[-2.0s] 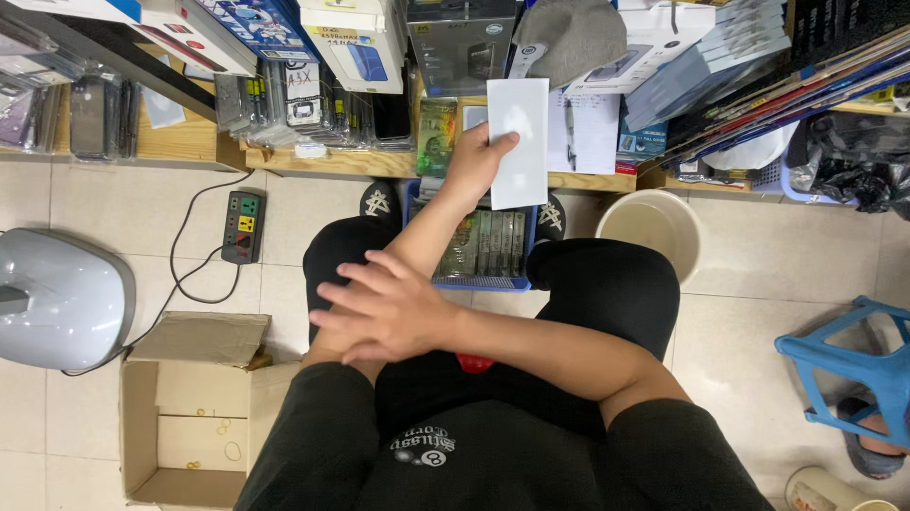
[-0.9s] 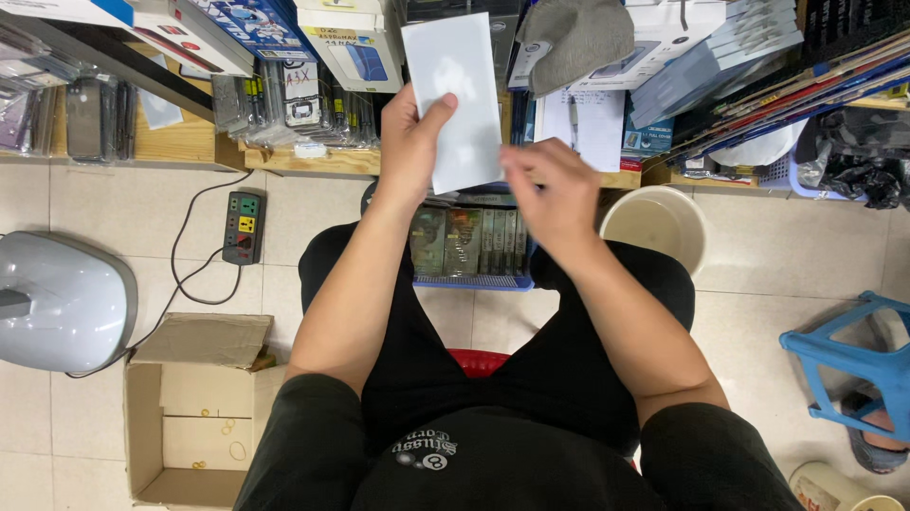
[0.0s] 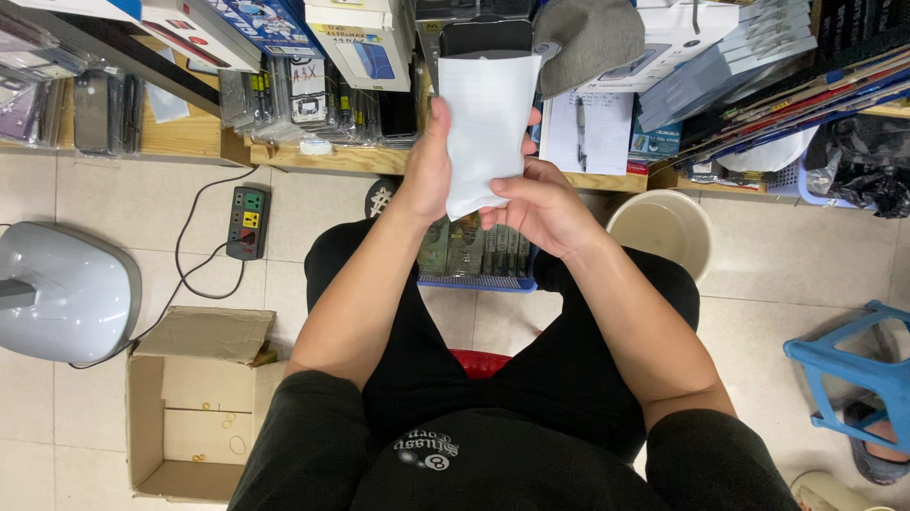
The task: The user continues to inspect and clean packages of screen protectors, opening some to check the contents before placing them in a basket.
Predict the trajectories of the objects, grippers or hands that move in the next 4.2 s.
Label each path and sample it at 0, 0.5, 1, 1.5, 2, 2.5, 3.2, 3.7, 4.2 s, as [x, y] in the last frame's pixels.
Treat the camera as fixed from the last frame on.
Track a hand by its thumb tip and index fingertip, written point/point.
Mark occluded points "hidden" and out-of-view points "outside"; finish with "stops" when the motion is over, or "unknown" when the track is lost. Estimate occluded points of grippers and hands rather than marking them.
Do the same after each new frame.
white screen protector sleeve: [483, 131] [530, 204] [557, 254] [540, 250] [512, 196] [500, 178] [476, 160] [459, 146] [492, 179]
black glass screen protector: [485, 40] [563, 124] [621, 138] [585, 151] [519, 190] [504, 172] [480, 158] [465, 142] [499, 179]
left hand: [434, 108]/[524, 114] [494, 166]/[552, 176] [547, 239]/[611, 254] [520, 176]/[609, 211] [484, 147]/[563, 163] [467, 129]/[541, 133] [442, 111]/[496, 105] [416, 96]/[498, 96] [476, 131]/[529, 136]
right hand: [492, 191]/[483, 182] [625, 146]/[556, 86] [704, 111]/[651, 52] [659, 91]/[617, 63] [577, 103]/[557, 92] [558, 165]/[567, 85] [484, 241]/[461, 161] [463, 286]/[427, 227] [512, 241]/[471, 176]

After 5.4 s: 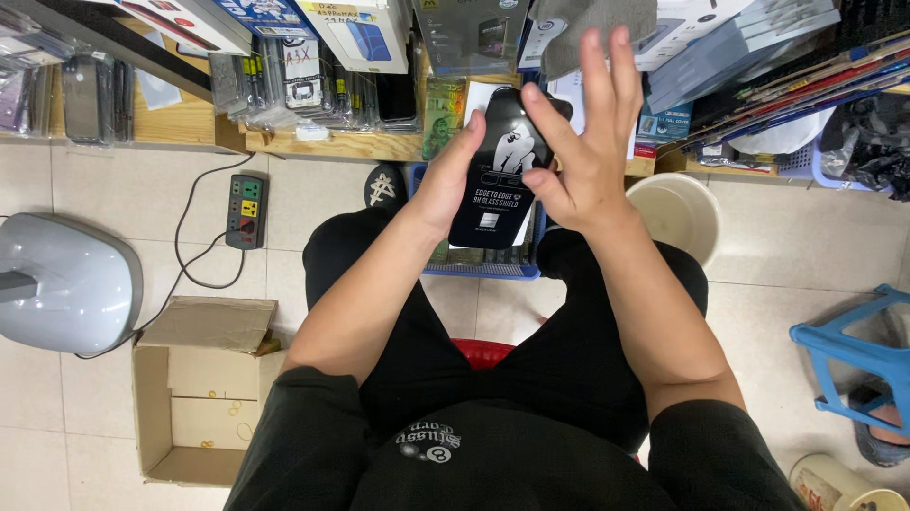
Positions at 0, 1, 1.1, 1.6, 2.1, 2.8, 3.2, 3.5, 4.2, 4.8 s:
white screen protector sleeve: [498, 168] [466, 147] [451, 136] [414, 122] [443, 131] [438, 131] [442, 129] [437, 133] [499, 166] [472, 162]
black glass screen protector: [508, 168] [485, 143] [464, 125] [418, 95] [441, 91] [438, 97] [441, 95] [454, 105] [527, 147] [493, 147]
left hand: [479, 120]/[525, 116] [454, 88]/[506, 96] [429, 75]/[487, 84] [367, 57]/[430, 35] [381, 61]/[469, 46] [371, 65]/[406, 18] [383, 58]/[425, 28] [415, 65]/[429, 19] [539, 162]/[538, 88] [484, 103]/[493, 56]
right hand: [534, 187]/[526, 97] [534, 222]/[509, 131] [518, 246]/[486, 159] [506, 261]/[467, 184] [478, 257]/[448, 185] [507, 242]/[475, 172] [498, 263]/[466, 196] [492, 265]/[455, 204] [562, 174]/[529, 108] [534, 195]/[485, 141]

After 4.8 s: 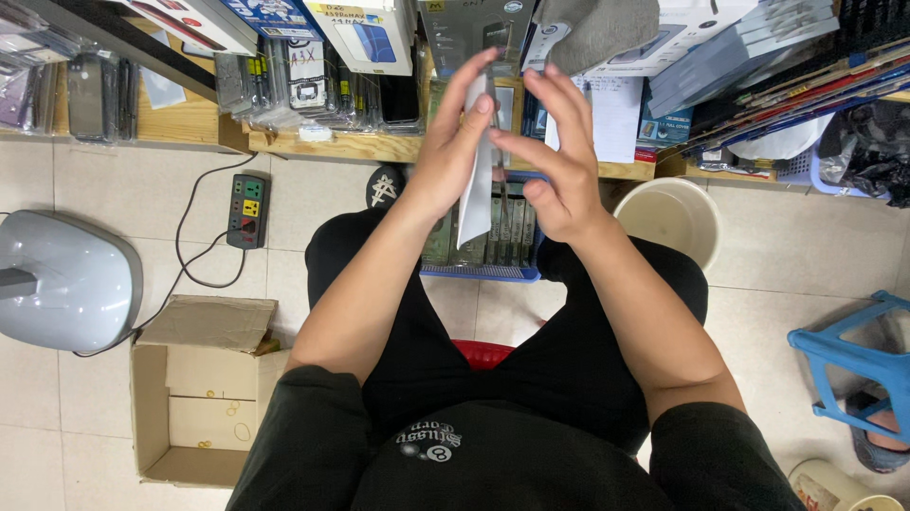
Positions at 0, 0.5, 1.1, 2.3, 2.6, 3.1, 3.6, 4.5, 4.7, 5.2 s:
white screen protector sleeve: [476, 163] [514, 164] [523, 144] [494, 158] [492, 158] [469, 145] [479, 143] [503, 118] [506, 121] [517, 119]
black glass screen protector: [498, 149] [540, 127] [543, 133] [565, 144] [563, 143] [543, 150] [577, 161] [621, 86] [613, 85] [570, 86]
left hand: [489, 105]/[498, 59] [553, 182]/[527, 80] [554, 191]/[521, 79] [507, 127]/[497, 56] [508, 128]/[491, 59] [493, 122]/[447, 60] [483, 119]/[496, 95] [501, 127]/[506, 122] [507, 131]/[512, 127] [516, 131]/[514, 131]
right hand: [538, 196]/[489, 142] [591, 153]/[532, 105] [556, 161]/[538, 87] [641, 88]/[563, 58] [631, 84]/[559, 59] [570, 116]/[540, 76] [645, 97]/[585, 66] [734, 66]/[690, 38] [715, 70]/[696, 40] [564, 122]/[581, 64]

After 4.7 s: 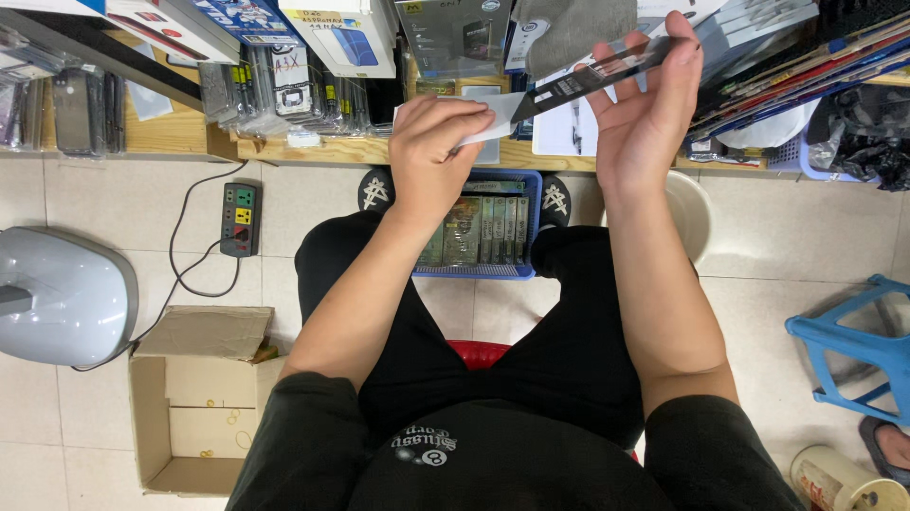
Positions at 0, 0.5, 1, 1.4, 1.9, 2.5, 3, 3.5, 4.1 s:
white screen protector sleeve: [486, 119] [497, 117] [487, 155] [468, 92] [506, 106] [501, 89] [479, 80] [505, 87] [504, 96]
black glass screen protector: [590, 80] [545, 82] hidden hidden hidden hidden hidden hidden hidden
left hand: [488, 130]/[492, 125] [496, 129]/[494, 129] [492, 126]/[490, 123] [410, 84]/[391, 71] [496, 119]/[442, 110] [452, 94]/[451, 70] [429, 84]/[379, 26] [485, 113]/[453, 76] [490, 112]/[444, 98]
right hand: [689, 61]/[671, 31] [541, 118]/[555, 60] [502, 134]/[505, 107] [513, 126]/[519, 115] [509, 119]/[563, 114] [543, 100]/[554, 78] [498, 143]/[556, 41] [533, 100]/[565, 78] [504, 112]/[556, 109]

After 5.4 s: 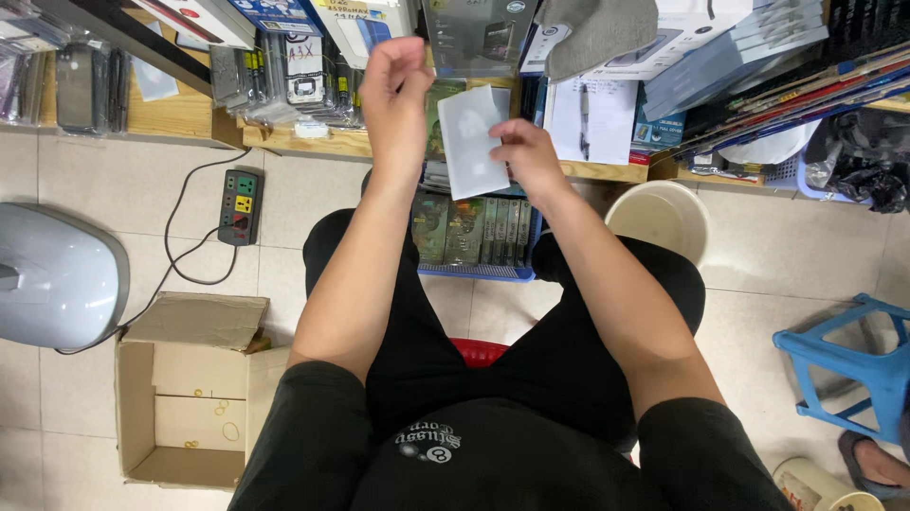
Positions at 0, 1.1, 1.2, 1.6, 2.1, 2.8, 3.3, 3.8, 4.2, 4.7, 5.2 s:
white screen protector sleeve: [473, 142] [436, 113] stops
white paper notepad: [590, 121] [590, 121] [590, 121] [590, 121] [554, 114] [575, 132] [582, 118] stops
pen: [584, 122] [584, 122] [584, 122] [570, 109] hidden hidden hidden [605, 96] [593, 114] stops
left hand: [424, 80]/[426, 57] [587, 279]/[582, 260] [599, 289]/[585, 285] [609, 301]/[572, 307] [615, 289]/[607, 287] [611, 325]/[626, 315] [618, 318]/[636, 306] [619, 303]/[624, 281] [617, 277]/[607, 251] [608, 279]/[601, 279] [606, 269]/[603, 260]
right hand: [492, 160]/[490, 141] [492, 110]/[494, 96] [531, 99]/[544, 78] [544, 154]/[566, 114] [562, 173]/[569, 160] [610, 170]/[613, 173] [623, 147]/[655, 141] [589, 130]/[599, 95] [497, 150]/[501, 145] [462, 150]/[508, 140] [485, 133]/[491, 143]

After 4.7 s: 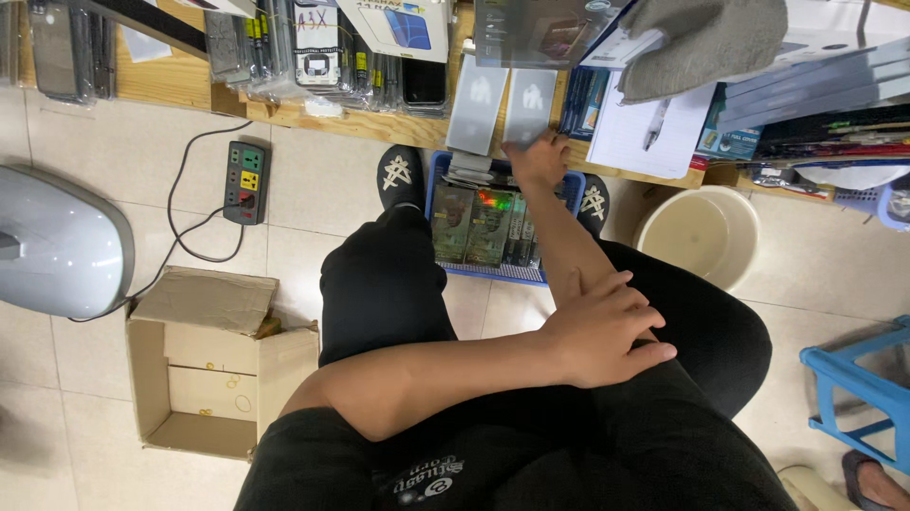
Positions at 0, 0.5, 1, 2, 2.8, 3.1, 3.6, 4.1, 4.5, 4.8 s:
white screen protector sleeve: [528, 108] [527, 111] [532, 115] [571, 124] [568, 127] [548, 154] [568, 183] [595, 217] [596, 257] [601, 266]
black glass screen protector: hidden hidden hidden hidden hidden hidden hidden [654, 96] [663, 174] [671, 195]
left hand: [672, 355]/[656, 337] [671, 343]/[661, 316] [646, 235]/[654, 188] [559, 145]/[582, 160] [572, 142]/[572, 145] [528, 143]/[565, 130] [550, 168]/[655, 198] [570, 170]/[671, 184] [583, 217]/[642, 254] [604, 236]/[655, 249]
right hand: [498, 143]/[552, 133] [529, 129]/[534, 139] [576, 162]/[595, 143] [575, 184]/[558, 189] [574, 189]/[560, 193] [566, 211]/[553, 227] [569, 235]/[547, 236] [744, 178]/[704, 148] [709, 185]/[698, 189] [685, 184]/[681, 196]

